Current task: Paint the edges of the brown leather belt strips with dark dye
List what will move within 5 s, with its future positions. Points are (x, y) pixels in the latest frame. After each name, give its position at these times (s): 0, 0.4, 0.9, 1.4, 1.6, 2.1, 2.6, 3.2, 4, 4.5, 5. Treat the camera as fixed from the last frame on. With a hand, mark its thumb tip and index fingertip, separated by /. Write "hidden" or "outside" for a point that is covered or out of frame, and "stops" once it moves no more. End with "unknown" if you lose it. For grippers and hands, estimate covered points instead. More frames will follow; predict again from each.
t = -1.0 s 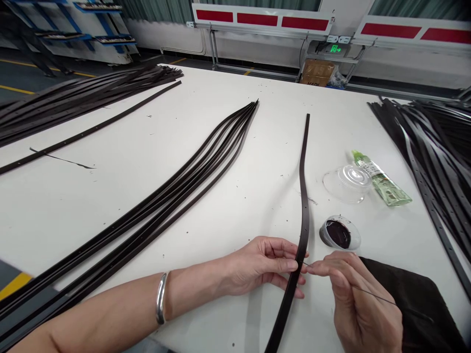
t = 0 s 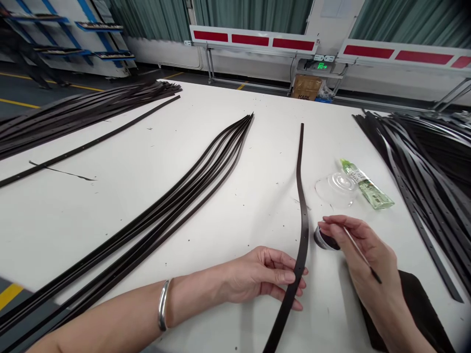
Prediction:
dark brown leather belt strip: (305, 224) (304, 213) (304, 212) (303, 213) (303, 214) (301, 218) (302, 218) (302, 217) (302, 217) (301, 217) (310, 220)
thin metal dye applicator rod: (358, 249) (373, 228) (354, 228) (387, 237) (386, 258) (366, 280) (360, 282) (359, 284) (360, 284) (343, 275) (351, 248)
left hand: (299, 279)/(304, 275) (301, 269)/(303, 268) (301, 270)/(302, 269) (300, 268)/(301, 266) (300, 270)/(303, 265) (301, 272)/(303, 265) (299, 271)/(302, 266) (300, 271)/(302, 266) (300, 271)/(302, 266) (301, 271)/(304, 265) (300, 284)/(308, 277)
right hand: (334, 227)/(334, 218) (360, 226)/(348, 237) (339, 228)/(335, 237) (377, 233)/(356, 243) (368, 252)/(345, 259) (335, 271)/(318, 269) (331, 271)/(315, 271) (333, 271)/(315, 269) (331, 273)/(314, 273) (313, 255)/(319, 251) (321, 232)/(328, 224)

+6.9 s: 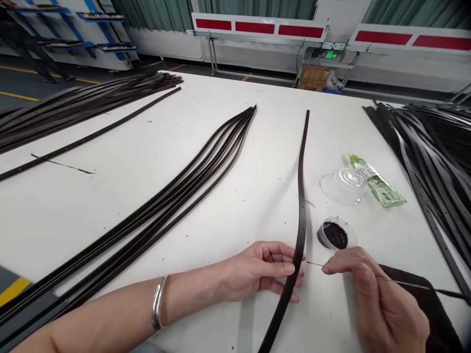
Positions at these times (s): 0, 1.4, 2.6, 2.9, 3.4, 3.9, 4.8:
thin metal dye applicator rod: (384, 279) (363, 290) (412, 300) (348, 281) (390, 248) (367, 230) (387, 252)
left hand: (297, 270)/(303, 263) (299, 273)/(306, 266) (299, 272)/(304, 263) (301, 277)/(306, 265) (300, 280)/(307, 273) (302, 272)/(304, 267) (299, 271)/(304, 266)
right hand: (356, 269)/(334, 274) (331, 276)/(313, 276) (368, 274)/(336, 266) (310, 257)/(319, 254) (369, 233)/(357, 211) (351, 229)/(345, 241) (385, 247)/(357, 251)

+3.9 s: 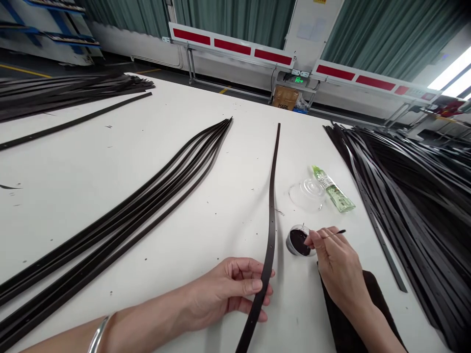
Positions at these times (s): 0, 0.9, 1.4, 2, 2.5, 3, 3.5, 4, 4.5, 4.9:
thin metal dye applicator rod: (325, 237) (339, 257) (330, 306) (323, 308) (321, 309) (320, 307) (324, 307) (311, 286) (353, 252) (325, 236)
right hand: (312, 237)/(309, 249) (336, 253)/(318, 258) (305, 293)/(285, 296) (296, 294)/(278, 297) (294, 296)/(277, 299) (296, 296)/(276, 299) (300, 298)/(280, 303) (277, 268)/(293, 264) (329, 237)/(320, 220) (313, 236)/(309, 249)

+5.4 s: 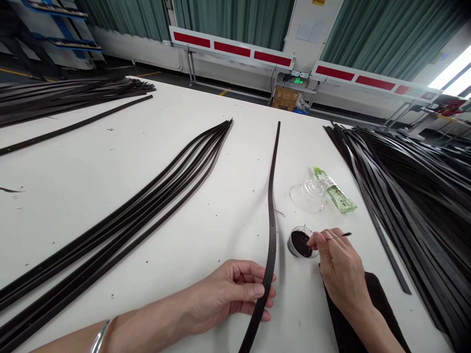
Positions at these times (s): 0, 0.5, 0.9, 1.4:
thin metal dye applicator rod: (329, 240) (349, 284) (333, 309) (324, 309)
right hand: (316, 237)/(312, 251) (331, 277)/(309, 286) (308, 299)/(289, 305) (300, 296)/(282, 301)

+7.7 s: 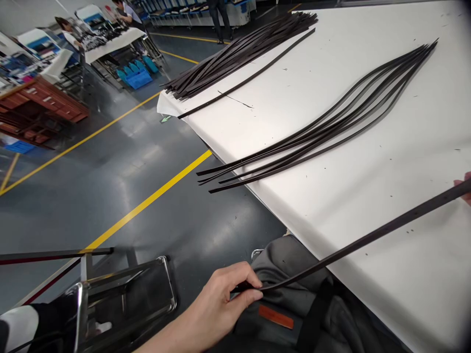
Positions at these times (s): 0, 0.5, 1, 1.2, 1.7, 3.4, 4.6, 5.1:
dark brown leather belt strip: (419, 210) (462, 187) (470, 191) outside outside outside (449, 203) (418, 194)
left hand: (262, 290)/(259, 299) (258, 286)/(252, 296) (256, 281)/(250, 289) (255, 279)/(250, 287) (253, 279)/(251, 287) (260, 293)/(252, 290) unknown

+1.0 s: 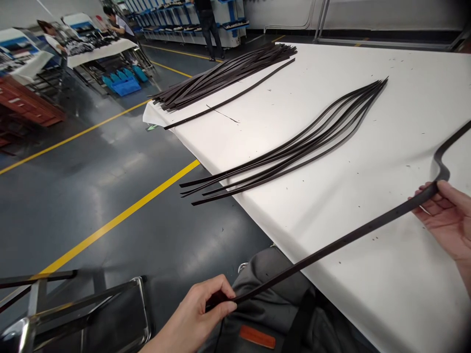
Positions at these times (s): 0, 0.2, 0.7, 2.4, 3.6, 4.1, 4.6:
dark brown leather belt strip: (412, 204) (416, 206) (416, 207) (420, 205) (400, 214) (374, 207) (355, 198)
thin metal dye applicator rod: (425, 209) (430, 211) (429, 213) (434, 212) outside (461, 220) (423, 216)
left hand: (236, 299)/(230, 309) (236, 297)/(230, 306) (234, 298)/(231, 306) (240, 313)/(232, 310) unknown
right hand: (437, 191)/(439, 184) (442, 190)/(442, 185) (442, 194)/(440, 188) (441, 189)/(443, 183) (441, 192)/(430, 194) (418, 186)/(403, 189) (384, 182)/(371, 186)

